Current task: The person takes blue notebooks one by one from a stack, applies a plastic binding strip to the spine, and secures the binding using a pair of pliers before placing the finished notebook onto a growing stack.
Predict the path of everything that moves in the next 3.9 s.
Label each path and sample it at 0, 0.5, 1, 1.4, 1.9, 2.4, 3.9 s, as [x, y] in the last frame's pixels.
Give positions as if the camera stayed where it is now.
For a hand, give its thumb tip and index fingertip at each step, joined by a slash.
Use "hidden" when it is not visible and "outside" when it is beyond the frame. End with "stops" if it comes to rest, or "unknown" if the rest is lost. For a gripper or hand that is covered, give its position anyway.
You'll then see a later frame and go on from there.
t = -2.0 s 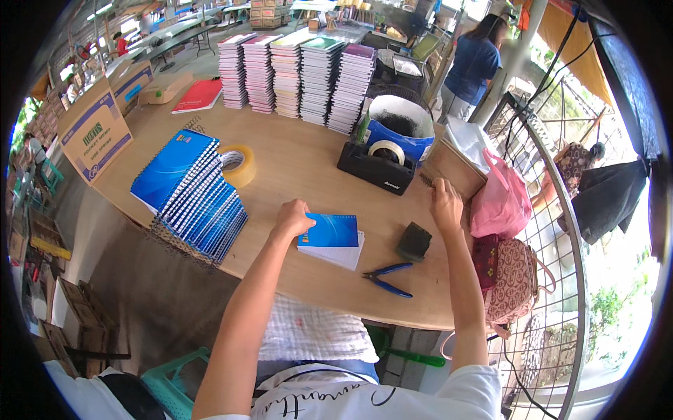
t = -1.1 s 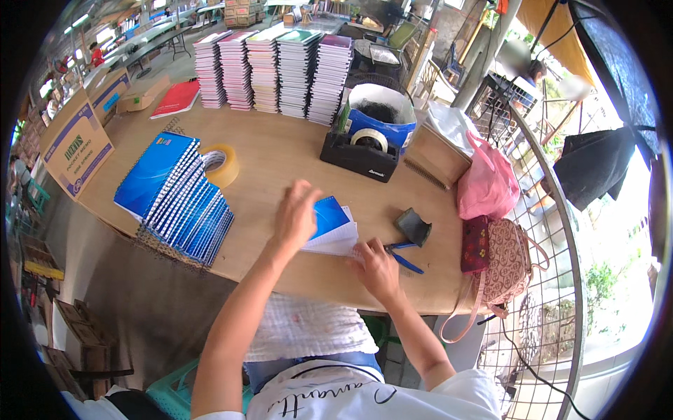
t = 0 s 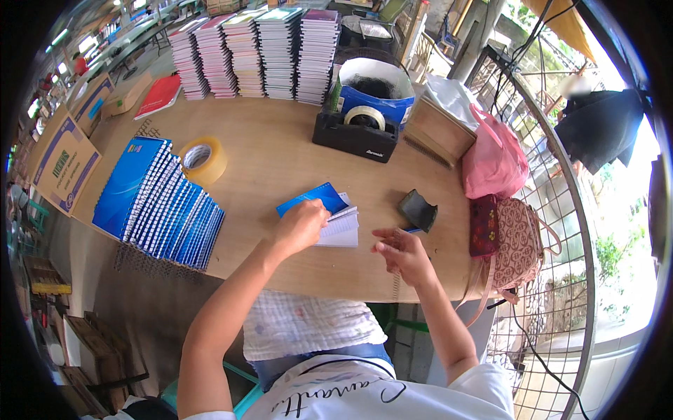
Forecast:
small blue notebook: [314, 201] [329, 201] [330, 202] [331, 201] [331, 201] [331, 200] [324, 215]
left hand: [323, 223]/[324, 220] [322, 223]/[323, 215] [326, 227]/[326, 214] [325, 225]/[325, 213] [329, 223]/[326, 212] [325, 221]/[323, 212] [294, 235]/[263, 204]
right hand: [375, 246]/[375, 236] [334, 219]/[348, 198] [337, 222]/[353, 188] [338, 221]/[356, 185] [338, 222]/[359, 183] [336, 220]/[363, 182] [350, 221]/[349, 211]

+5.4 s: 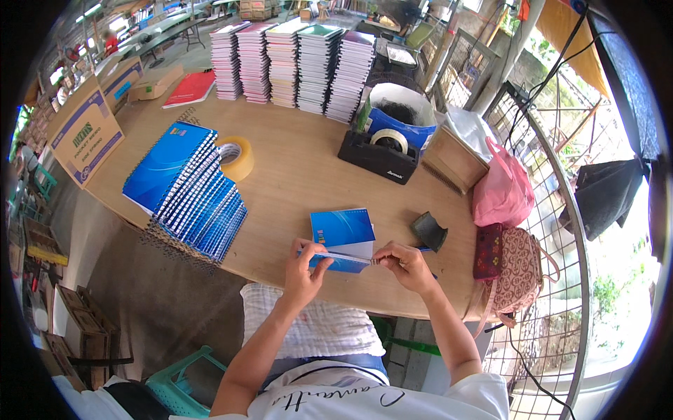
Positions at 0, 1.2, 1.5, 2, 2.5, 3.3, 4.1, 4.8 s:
small blue notebook: [341, 261] [327, 271] [329, 272] [335, 278] [346, 285] [359, 297] [337, 286] [324, 297]
blue-handled pliers: [425, 252] [425, 252] [425, 252] [425, 252] [425, 252] [425, 252] [409, 253] [341, 257]
dark green curved rubber pad: [429, 231] [427, 220] [413, 219] [379, 269] [377, 278] [370, 268] [422, 235] [422, 235]
black spiral binding coil: [387, 264] [387, 292] [388, 291] [383, 297] [380, 300] [367, 291] [348, 278] [337, 291]
left hand: [333, 258]/[323, 252] [335, 273]/[314, 257] [337, 276]/[317, 259] [345, 284]/[320, 265] [358, 290]/[334, 269] [342, 280]/[331, 254] [322, 269]/[304, 228] [315, 277]/[298, 229]
right hand: [380, 263]/[377, 257] [445, 242]/[427, 218] [420, 240]/[414, 217] [392, 274]/[373, 271] [381, 268]/[372, 273] [369, 265]/[366, 262] [416, 261]/[427, 232] [359, 265]/[340, 250]

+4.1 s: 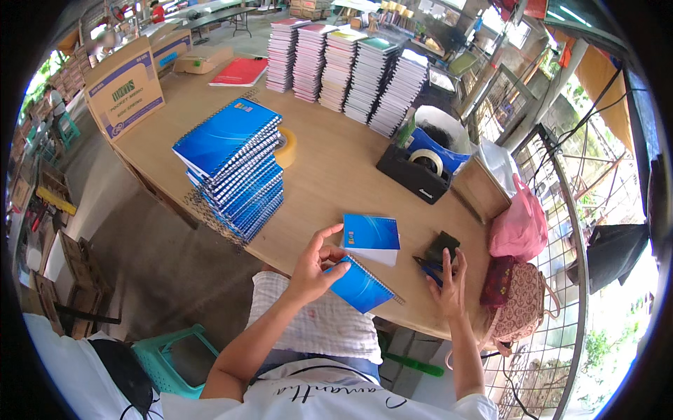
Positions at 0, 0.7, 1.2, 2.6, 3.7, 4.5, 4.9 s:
small blue notebook: [359, 286] [344, 294] [273, 175] [229, 127] stops
small blue notebook: [371, 233] [371, 233] [371, 233] [374, 231] [373, 243] [372, 265] [367, 269]
blue-handled pliers: [428, 268] [377, 255] [441, 239] [410, 268] [432, 260] [437, 264] [437, 264]
black spiral binding coil: [374, 278] [361, 289] [269, 130] [219, 108] stops
left hand: [349, 267]/[338, 226] [342, 273]/[334, 225] [231, 177]/[233, 146] [362, 223]/[340, 212] [367, 251]/[383, 238] [353, 263]/[367, 249] [350, 267]/[355, 263]
right hand: [432, 277]/[447, 251] [387, 268]/[373, 250] [434, 251]/[437, 233] [464, 205]/[469, 196] [426, 268]/[448, 250] [398, 260]/[390, 257] [454, 207]/[456, 194]

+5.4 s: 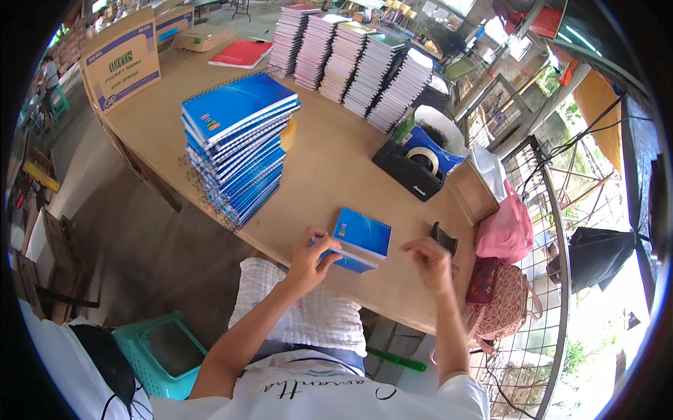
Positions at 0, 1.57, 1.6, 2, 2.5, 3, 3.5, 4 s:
dark green curved rubber pad: [444, 239] [444, 239] [444, 239] [444, 239] [444, 230] [379, 268] [381, 265] [377, 246]
black spiral binding coil: [419, 253] [390, 271] [389, 270] [383, 266] [402, 278] [389, 295] [369, 281] [369, 270]
left hand: [339, 254]/[335, 248] [343, 251]/[340, 245] [343, 251]/[339, 244] [343, 252]/[340, 245] [357, 265]/[340, 244] [351, 270]/[335, 247] [353, 271]/[335, 242] [345, 260]/[333, 228]
right hand: [416, 247]/[413, 242] [383, 273]/[383, 263] [382, 272]/[383, 262] [376, 269]/[380, 262] [434, 233]/[444, 227] [399, 277]/[380, 261] [388, 271]/[374, 258] [395, 257]/[379, 251]

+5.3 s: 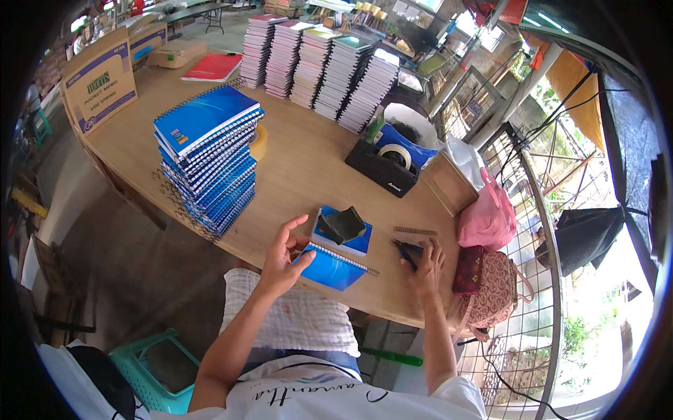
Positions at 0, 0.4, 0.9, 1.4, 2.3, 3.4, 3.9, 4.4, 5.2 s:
small blue notebook: [333, 269] [333, 270] [323, 273] [302, 281] [201, 79] [205, 118] stops
small blue notebook: [348, 237] [348, 237] [348, 237] [348, 237] [348, 237] [348, 237] [342, 229] [317, 222] [324, 248]
blue-handled pliers: [407, 252] [412, 248] [407, 248] [317, 250] [403, 246] [407, 268] stops
dark green curved rubber pad: [342, 225] [342, 225] [342, 225] [342, 225] [342, 225] [341, 224] [424, 242] [434, 253] [434, 253]
black spiral binding coil: [345, 259] [345, 264] [338, 264] [319, 272] [192, 37] [217, 132] stops
black spiral binding coil: hidden hidden hidden hidden hidden hidden [413, 192] [417, 195] [360, 254]
left hand: [315, 254]/[305, 216] [316, 257]/[304, 215] [312, 257]/[296, 213] [292, 262]/[275, 210] [165, 59]/[177, 41] [329, 171]/[332, 162] [324, 227]/[317, 211] [298, 230]/[297, 201] [313, 247]/[312, 236]
right hand: [407, 257]/[422, 243] [418, 250]/[419, 241] [409, 255]/[417, 238] [340, 255]/[318, 235] [403, 242]/[408, 224] [336, 237]/[348, 212] [416, 231]/[421, 217] [425, 201]/[421, 195] [350, 250]/[351, 239]

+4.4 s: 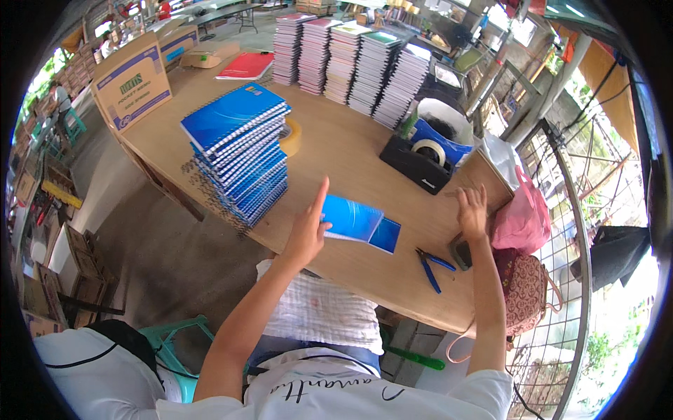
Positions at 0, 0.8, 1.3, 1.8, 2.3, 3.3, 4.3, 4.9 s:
small blue notebook: [350, 217] [352, 244] [353, 248] [355, 248] [357, 248] [359, 259] [369, 261] [368, 261]
dark green curved rubber pad: [461, 252] [461, 252] [461, 252] [461, 252] [461, 252] [391, 262] [386, 238] [371, 233]
black spiral binding coil: [453, 194] [390, 251] [393, 252] [393, 255] [393, 256] [398, 284] [388, 274] [380, 263]
left hand: [330, 224]/[331, 195] [344, 242]/[343, 230] [354, 245]/[345, 232] [354, 246]/[347, 234] [354, 247]/[345, 238] [366, 266]/[348, 240] [363, 260]/[351, 226] [350, 246]/[346, 216]
right hand: [461, 200]/[457, 193] [381, 246]/[383, 235] [396, 252]/[392, 245] [389, 260]/[387, 251] [388, 261]/[387, 247] [403, 264]/[388, 259] [383, 241]/[381, 240] [369, 230]/[370, 222]

